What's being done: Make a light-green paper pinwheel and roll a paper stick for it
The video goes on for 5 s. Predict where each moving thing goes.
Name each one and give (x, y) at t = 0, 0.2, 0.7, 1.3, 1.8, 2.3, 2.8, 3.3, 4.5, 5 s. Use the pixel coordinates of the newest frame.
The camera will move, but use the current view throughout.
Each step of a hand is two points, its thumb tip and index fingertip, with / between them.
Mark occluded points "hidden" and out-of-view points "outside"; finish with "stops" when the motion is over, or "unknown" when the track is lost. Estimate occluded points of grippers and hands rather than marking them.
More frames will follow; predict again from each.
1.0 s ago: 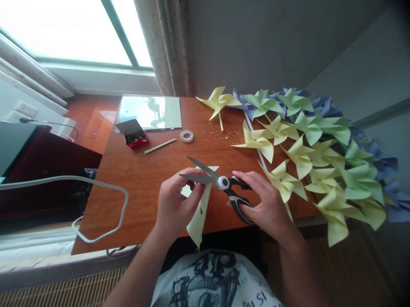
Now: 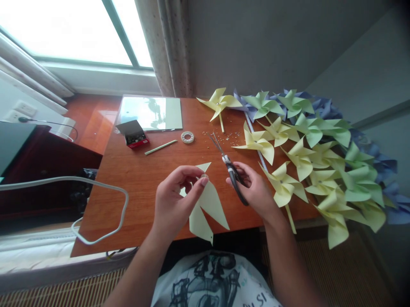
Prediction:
light-green paper square with diagonal cuts: (201, 202) (202, 203) (202, 206) (204, 206) (208, 206) (210, 209) (215, 198) (218, 192) (209, 203) (209, 205)
left hand: (207, 179)/(203, 178) (209, 182)/(205, 183) (209, 181)/(206, 186) (212, 182)/(208, 188) (215, 187)/(214, 184) (215, 185)/(215, 189) (196, 181)/(197, 174) (207, 178)/(211, 170) (213, 183)/(215, 184) (217, 180)/(217, 181)
right hand: (227, 178)/(231, 164) (228, 177)/(235, 162) (229, 176)/(237, 160) (228, 177)/(224, 172) (221, 187)/(217, 185) (219, 189)/(217, 190) (240, 176)/(242, 178) (248, 174)/(245, 176) (217, 175)/(214, 176) (222, 179)/(213, 181)

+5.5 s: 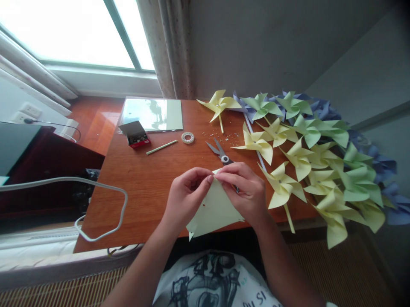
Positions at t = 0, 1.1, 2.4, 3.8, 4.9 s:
right hand: (222, 179)/(211, 179) (222, 179)/(214, 180) (220, 177)/(218, 181) (221, 180)/(221, 186) (220, 178)/(217, 183)

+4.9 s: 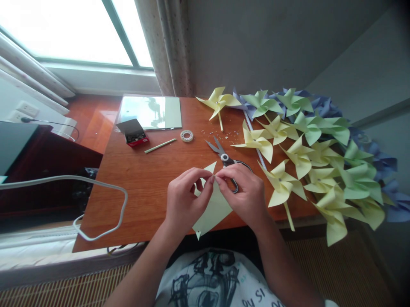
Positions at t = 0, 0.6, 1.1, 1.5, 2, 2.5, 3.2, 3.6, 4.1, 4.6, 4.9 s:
black-handled scissors: (224, 157) (224, 157) (224, 157) (224, 157) (224, 157) (224, 157) (224, 157) (228, 154) (225, 179) stops
light-green paper square with diagonal cuts: (211, 204) (212, 202) (213, 199) (212, 199) (215, 201) (217, 202) (213, 198) (210, 198) (208, 195) stops
right hand: (219, 177)/(216, 181) (219, 176)/(216, 181) (218, 178)/(212, 174) (217, 179)/(209, 172) (222, 179)/(215, 178) (222, 178)/(222, 181) (230, 175)/(235, 161) (233, 174)/(238, 157) (229, 199)/(230, 170) stops

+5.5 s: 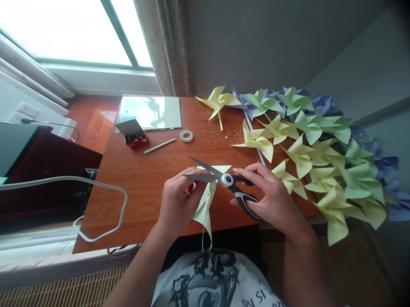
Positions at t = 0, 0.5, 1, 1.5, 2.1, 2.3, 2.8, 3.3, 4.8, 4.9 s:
black-handled scissors: (227, 180) (234, 165) (229, 154) (226, 157) stops
light-green paper square with diagonal cuts: (208, 196) (207, 198) (201, 203) (197, 198) (202, 201) (203, 201) (202, 201) (202, 189) (197, 187) (202, 190)
left hand: (205, 179)/(212, 181) (208, 177)/(209, 181) (207, 176)/(203, 177) (210, 178)/(205, 182) (215, 180)/(209, 183) (213, 182)/(211, 181) (213, 181)/(213, 183) (196, 176)/(198, 180) (197, 173)/(196, 173) (202, 175)/(202, 177)
right hand: (232, 198)/(231, 170) (230, 185)/(233, 165) (228, 172)/(232, 159) (231, 171)/(235, 159) (222, 180)/(217, 176) (218, 182)/(215, 183) (218, 183)/(216, 184) (232, 172)/(232, 176) (246, 166)/(243, 165) (239, 166)/(237, 165)

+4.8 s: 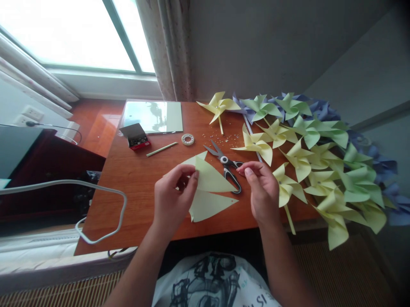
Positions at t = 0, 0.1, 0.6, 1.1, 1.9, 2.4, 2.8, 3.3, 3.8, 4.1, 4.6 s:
light-green paper square with diagonal cuts: (198, 189) (203, 193) (207, 197) (208, 200) stops
left hand: (198, 175)/(198, 176) (203, 178)/(204, 180) (211, 184)/(213, 184) (215, 182)/(216, 185) stops
right hand: (246, 169)/(243, 168) (240, 169)/(238, 168) (220, 176)/(219, 175) (219, 178)/(216, 181) (223, 180)/(216, 183) (223, 182)/(215, 184) (224, 181)/(217, 183) (219, 180)/(217, 182) stops

